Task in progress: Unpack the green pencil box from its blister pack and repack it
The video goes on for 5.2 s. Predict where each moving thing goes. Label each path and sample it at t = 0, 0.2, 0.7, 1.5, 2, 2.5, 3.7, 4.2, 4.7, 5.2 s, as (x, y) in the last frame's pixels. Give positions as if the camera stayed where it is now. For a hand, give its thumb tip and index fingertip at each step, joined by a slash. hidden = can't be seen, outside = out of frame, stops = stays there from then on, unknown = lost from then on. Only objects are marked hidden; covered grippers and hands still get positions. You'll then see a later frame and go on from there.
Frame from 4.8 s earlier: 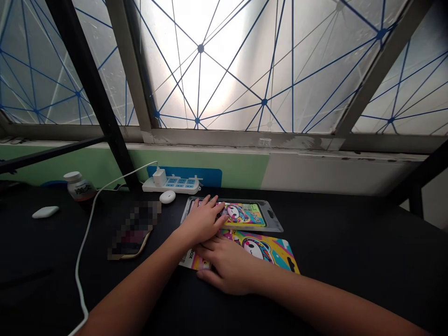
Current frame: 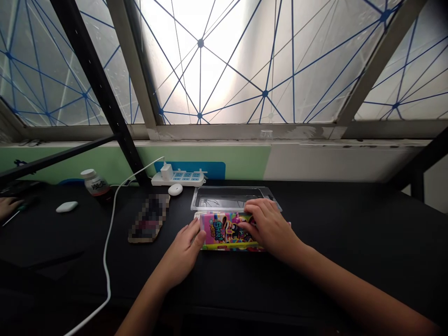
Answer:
green pencil box with cartoon lids: (234, 231) (235, 233) (245, 234) (239, 183) (234, 199) (227, 197) (220, 208) (218, 208) (218, 208) (233, 213)
colorful printed backing card: (237, 215) (237, 215) (237, 215) (237, 215) (237, 215) (243, 233) (288, 219) (303, 220) (304, 215) (291, 223)
clear plastic blister tray: (234, 198) (234, 198) (234, 198) (234, 198) (234, 198) (234, 198) (221, 209) (220, 211) (220, 211) (233, 214)
left hand: (205, 232)/(207, 215) (193, 226)/(203, 218) (206, 239)/(202, 215) (223, 195)/(211, 175) (222, 199)/(214, 188) (230, 199)/(224, 188) (227, 207)/(223, 201) (227, 207)/(223, 200) (227, 207)/(223, 200) (244, 204)/(243, 199)
right hand: (240, 222)/(243, 215) (256, 258)/(248, 236) (289, 254)/(279, 219) (264, 196)/(267, 171) (254, 209)/(250, 196) (243, 265)/(228, 230) (271, 201)/(273, 203) (270, 202)/(278, 212) (274, 196)/(279, 202) (261, 200)/(267, 209)

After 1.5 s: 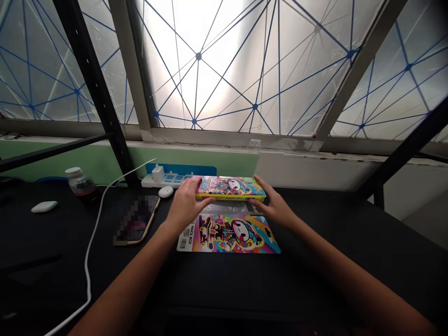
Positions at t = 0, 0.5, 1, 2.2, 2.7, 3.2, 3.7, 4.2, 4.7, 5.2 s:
green pencil box with cartoon lids: (228, 188) (223, 203) (217, 201) (209, 211) (208, 211) (208, 211) (221, 215) (229, 216) hidden hidden
colorful printed backing card: (228, 233) (228, 233) (230, 236) (272, 224) (285, 225) (286, 220) (275, 227) (279, 223) (233, 218) (234, 216)
clear plastic blister tray: (228, 207) (228, 207) (228, 207) (210, 211) (209, 213) (209, 213) (221, 217) (232, 217) hidden hidden
left hand: (212, 199)/(203, 178) (212, 202)/(205, 191) (219, 203)/(214, 192) (216, 210)/(212, 204) (216, 210)/(212, 203) (216, 210)/(212, 203) (232, 208)/(231, 202) (206, 187)/(210, 188) (203, 184)/(208, 186) (215, 204)/(213, 195)
right hand: (251, 200)/(254, 177) (241, 213)/(238, 200) (228, 265)/(216, 232) (257, 205)/(259, 208) (256, 206)/(263, 216) (260, 200)/(264, 207) (248, 205)/(253, 213) (261, 216)/(258, 204) (208, 210)/(210, 205) (251, 206)/(253, 201)

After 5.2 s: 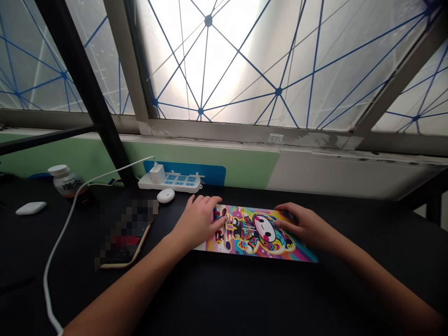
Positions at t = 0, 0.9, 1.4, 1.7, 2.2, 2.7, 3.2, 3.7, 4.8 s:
green pencil box with cartoon lids: hidden (248, 226) (253, 228) (257, 225) (258, 224) hidden hidden hidden (251, 241)
colorful printed backing card: (251, 231) (246, 241) (249, 246) (249, 220) (248, 214) (240, 221) (239, 222) (275, 227) (354, 242)
clear plastic blister tray: hidden (243, 226) (247, 227) (250, 222) (245, 222) (229, 217) (215, 212) (203, 208) (237, 211)
left hand: (226, 216)/(223, 203) (231, 232)/(228, 204) (234, 244)/(234, 209) (237, 236)/(244, 204) (227, 222)/(229, 211) (234, 242)/(230, 225) (238, 245)/(233, 206) (239, 244)/(234, 205) (217, 219)/(214, 198)
right hand: (272, 220)/(273, 212) (279, 251)/(259, 224) (271, 237)/(263, 210) (273, 221)/(273, 202) (273, 229)/(275, 220) (263, 238)/(251, 220) (260, 263)/(246, 224) (254, 256)/(247, 215) (307, 227)/(273, 207)

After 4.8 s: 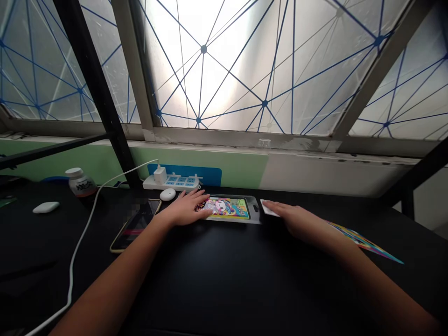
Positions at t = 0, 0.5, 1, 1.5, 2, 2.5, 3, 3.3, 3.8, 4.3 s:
green pencil box with cartoon lids: (221, 207) (221, 207) (221, 207) (221, 207) (234, 211) (237, 202) (235, 181) (243, 169) (240, 223) (239, 227)
colorful printed backing card: (329, 231) (256, 270) (240, 250) stops
left hand: (213, 212)/(211, 196) (226, 215)/(223, 200) (227, 217)/(224, 201) (224, 215)/(222, 201) (218, 208)/(217, 199) (217, 205)/(214, 189) (216, 208)/(217, 192) (219, 202)/(223, 195) (203, 266)/(200, 232) (200, 269)/(197, 228)
right hand: (290, 218)/(262, 203) (206, 335)/(198, 271) (200, 276)/(194, 242) (200, 274)/(192, 249) (247, 215)/(247, 203) (246, 218)/(248, 202) (254, 209)/(255, 198) (266, 207)/(264, 197) (273, 264)/(262, 255) (271, 267)/(264, 238)

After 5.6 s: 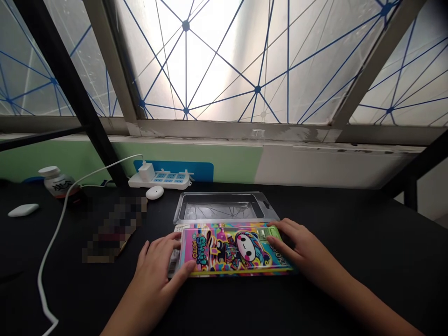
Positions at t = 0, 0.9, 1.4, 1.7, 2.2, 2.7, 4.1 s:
green pencil box with cartoon lids: (234, 250) (222, 244) (228, 254) (233, 253) (229, 250) (225, 198) (211, 215)
colorful printed backing card: (231, 227) (231, 227) (231, 227) (231, 227) (231, 227) (231, 227) (240, 268)
left hand: (187, 259)/(185, 247) (189, 263)/(181, 221) (183, 255)/(185, 230) (184, 260)/(184, 228) (179, 258)/(173, 223) (206, 208)/(197, 188) (209, 202)/(204, 188)
right hand: (270, 236)/(267, 228) (229, 225)/(230, 226) (289, 329)/(265, 282) (287, 291)/(272, 233) (276, 268)/(272, 231) (257, 202)/(255, 184) (240, 239)/(249, 240)

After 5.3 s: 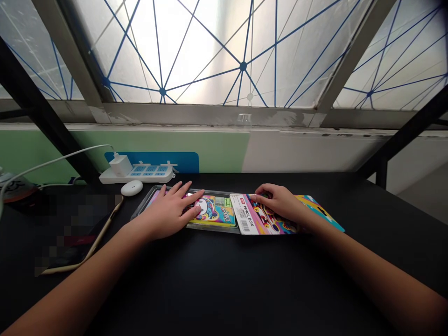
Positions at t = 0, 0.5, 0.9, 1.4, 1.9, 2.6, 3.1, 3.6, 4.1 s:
green pencil box with cartoon lids: (196, 209) (196, 209) (205, 214) (231, 219) (199, 224) (213, 213) (222, 206) (215, 208) (226, 204)
colorful printed backing card: (284, 214) (296, 211) (276, 221) (281, 222) (237, 224) (212, 216) (221, 222) (208, 229) (215, 204)
clear plastic blister tray: (196, 210) (196, 210) (206, 216) (231, 221) (197, 232) (213, 214) (222, 204) (217, 209) (227, 205)
left hand: (201, 207)/(203, 191) (201, 207)/(203, 191) (214, 212)/(213, 194) (182, 175)/(191, 177) (189, 184)/(197, 181) (208, 206)/(202, 189) (202, 216)/(206, 216) (208, 220)/(202, 190) (212, 225)/(211, 185)
right hand: (250, 196)/(255, 199) (260, 193)/(266, 195) (245, 197)/(251, 201) (260, 207)/(260, 202) (221, 215)/(221, 198) (240, 204)/(249, 198) (240, 215)/(238, 217) (229, 233)/(240, 232) (238, 212)/(239, 183)

